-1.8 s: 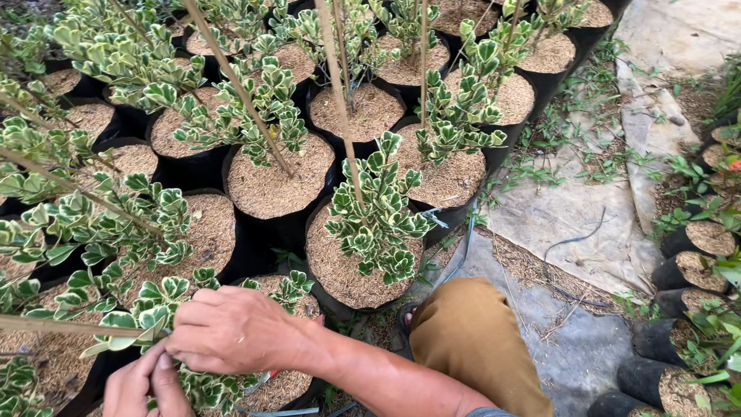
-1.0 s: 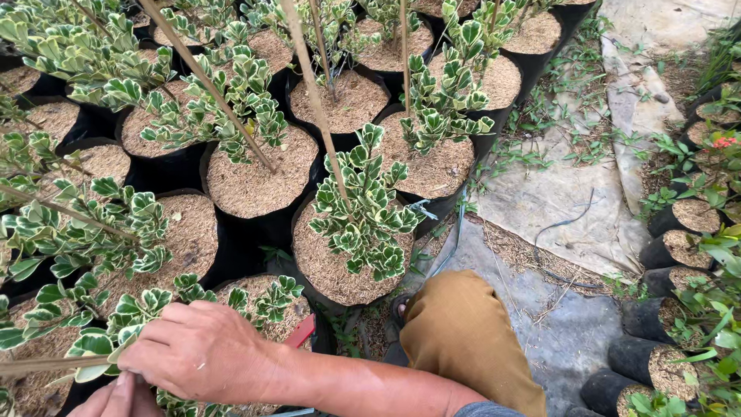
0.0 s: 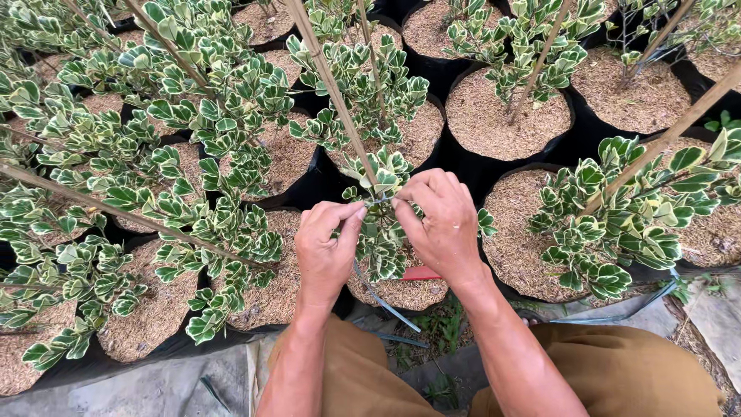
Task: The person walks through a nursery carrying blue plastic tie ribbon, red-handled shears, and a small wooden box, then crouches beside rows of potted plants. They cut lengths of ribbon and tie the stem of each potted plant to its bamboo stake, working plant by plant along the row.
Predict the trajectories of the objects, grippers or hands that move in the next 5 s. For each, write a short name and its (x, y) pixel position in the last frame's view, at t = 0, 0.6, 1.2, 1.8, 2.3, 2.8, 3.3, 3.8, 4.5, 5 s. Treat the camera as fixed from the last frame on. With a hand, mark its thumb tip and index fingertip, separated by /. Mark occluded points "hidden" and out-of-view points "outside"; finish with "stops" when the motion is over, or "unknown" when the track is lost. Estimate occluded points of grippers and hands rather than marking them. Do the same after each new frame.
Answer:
blue plastic tie ribbon: (377, 202) (376, 200) (373, 202) (370, 203) (365, 207) (364, 208) (362, 209) (360, 209) (380, 201) (389, 192)
left hand: (363, 212)/(361, 204) (357, 209)/(355, 205) (387, 234)/(385, 226) (354, 203)/(359, 209) (354, 216)/(353, 216) (342, 209)/(342, 199) (348, 205)/(343, 199) (352, 219)/(345, 213) (369, 208)/(368, 202) (339, 204)/(331, 188)
right hand: (397, 201)/(400, 200) (400, 198)/(405, 198) (385, 215)/(389, 210) (383, 228)/(393, 219) (393, 227)/(401, 222) (388, 219)/(394, 216) (383, 204)/(379, 203) (383, 224)/(388, 217) (395, 201)/(399, 199) (430, 181)/(437, 168)

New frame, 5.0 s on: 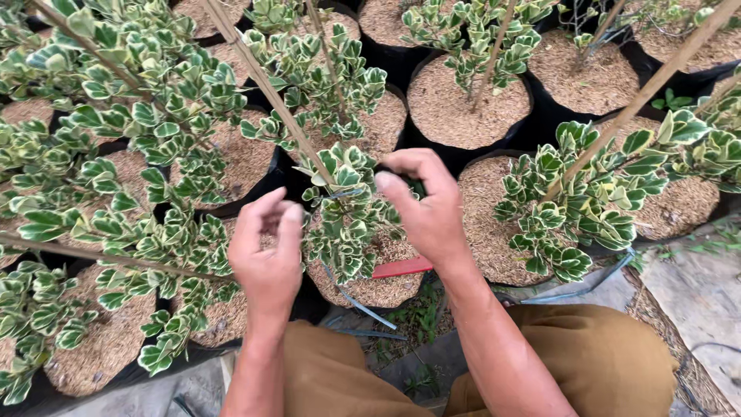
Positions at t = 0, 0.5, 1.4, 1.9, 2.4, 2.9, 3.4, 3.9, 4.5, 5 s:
blue plastic tie ribbon: (360, 306) (360, 306) (333, 323) (495, 180) (477, 130) (491, 147) (429, 96) (375, 75) (364, 75) (355, 69)
left hand: (292, 210)/(282, 193) (227, 316)/(224, 306) (238, 300)/(242, 288) (246, 154)/(250, 147) (274, 129)/(277, 122) (286, 135)/(285, 129) (301, 107)/(301, 100) (315, 103)/(320, 101) (330, 105)/(315, 85) (335, 96)/(314, 78)
right hand: (385, 179)/(391, 166) (455, 205)/(440, 199) (349, 329)/(343, 323) (476, 184)/(471, 173) (483, 127)/(485, 123) (488, 153)/(488, 150) (403, 86)/(401, 85) (360, 80)/(355, 82) (349, 75)/(341, 64) (345, 74)/(336, 67)

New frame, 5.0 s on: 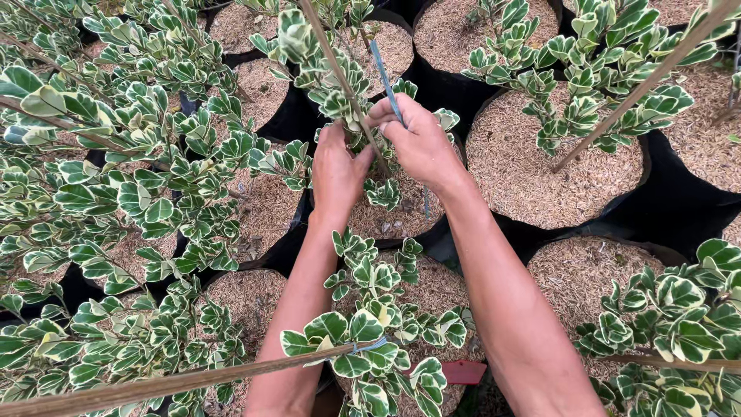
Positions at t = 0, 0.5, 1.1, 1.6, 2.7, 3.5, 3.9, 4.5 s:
blue plastic tie ribbon: (399, 117) (400, 134) (416, 129) (404, 145) (407, 138) (396, 119) (390, 109) (387, 101)
left hand: (372, 146)/(348, 123) (365, 146)/(360, 135) (358, 149)/(361, 142) (358, 150)/(360, 170) (354, 133)/(363, 127) (349, 120)/(360, 130) (347, 121)/(356, 128) (365, 138)/(357, 124)
right hand: (385, 124)/(375, 114) (385, 145)/(386, 127) (394, 131)/(403, 131) (385, 157)/(388, 137) (386, 142)/(385, 118) (403, 130)/(401, 121) (394, 144)/(405, 129) (386, 135)/(387, 127)

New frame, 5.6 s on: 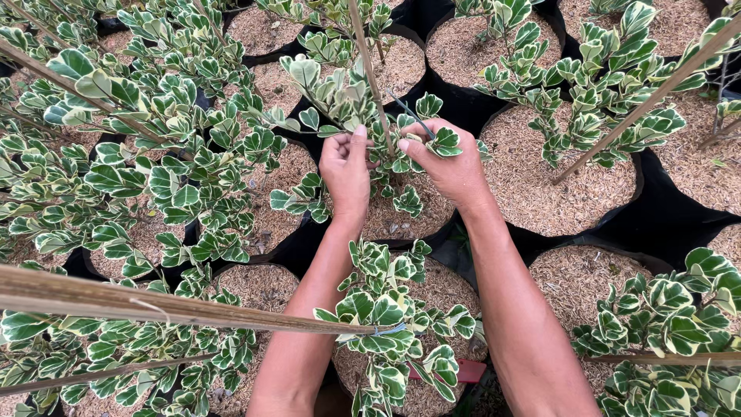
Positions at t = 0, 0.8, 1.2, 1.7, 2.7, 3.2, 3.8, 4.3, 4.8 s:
blue plastic tie ribbon: (424, 127) (426, 127) (421, 125) (418, 126) (418, 125) (407, 100) (490, 90) (503, 149) (516, 214)
left hand: (360, 129)/(359, 138) (382, 130)/(383, 130) (381, 123)/(381, 130) (371, 119)/(374, 122) (379, 121)/(379, 117) (386, 130)/(381, 119) (371, 117)/(381, 116) (371, 123)/(381, 123) (384, 132)/(386, 120)
right hand: (403, 145)/(406, 133) (406, 142)/(412, 124) (401, 143)/(407, 114) (401, 147)/(406, 105) (402, 138)/(409, 112) (410, 104)/(411, 96) (468, 82)/(476, 60) outside/(722, 408) (487, 197)/(485, 180)

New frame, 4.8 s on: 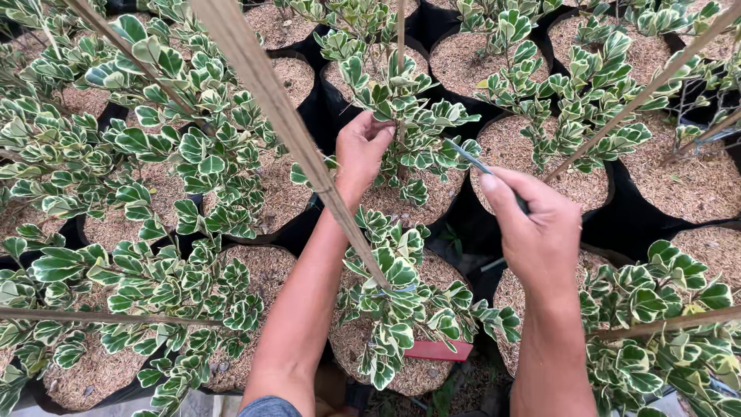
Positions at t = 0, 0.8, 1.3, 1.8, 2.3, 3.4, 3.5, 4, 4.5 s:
blue plastic tie ribbon: (515, 197) (418, 118) (416, 123) (406, 143) (395, 134) (389, 134) (389, 134) (389, 139) (382, 140)
left hand: (392, 128)/(394, 117) (394, 119)/(395, 110) (393, 124)/(394, 129) (392, 128)/(391, 124) (392, 127)/(391, 131) (382, 129)/(377, 141) (380, 128)/(376, 138) (394, 129)/(392, 134) (389, 141)/(391, 132)
right hand: (491, 181)/(490, 167) (422, 121)/(425, 119) (419, 127)/(422, 122) (401, 152)/(418, 156) (384, 182)/(383, 174) (392, 132)/(387, 135) (392, 132)/(389, 137) (391, 141)/(390, 150) (396, 136)/(399, 131)

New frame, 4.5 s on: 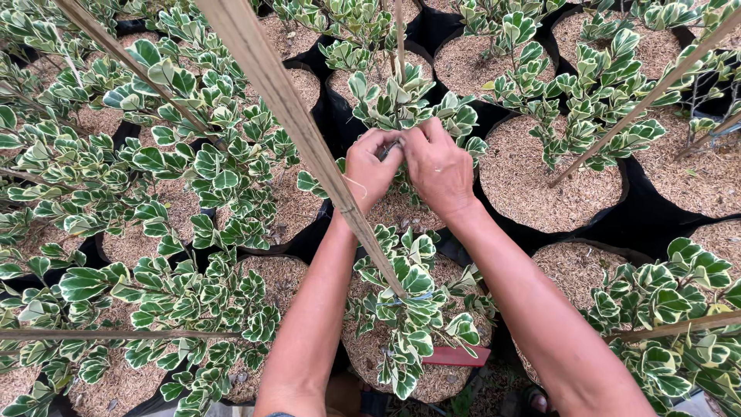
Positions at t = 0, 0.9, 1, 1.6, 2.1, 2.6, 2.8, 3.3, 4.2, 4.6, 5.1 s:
blue plastic tie ribbon: (391, 146) (392, 147) (389, 148) (398, 142) stops
right hand: (406, 142)/(409, 137) (409, 146)/(416, 137) (408, 151)/(414, 140) (407, 144)/(413, 140) (416, 139)/(424, 134) (421, 138)/(429, 135) (420, 141)/(429, 139) (418, 146)/(424, 140) (405, 138)/(407, 132) (403, 136)/(411, 131) (409, 144)/(408, 136)

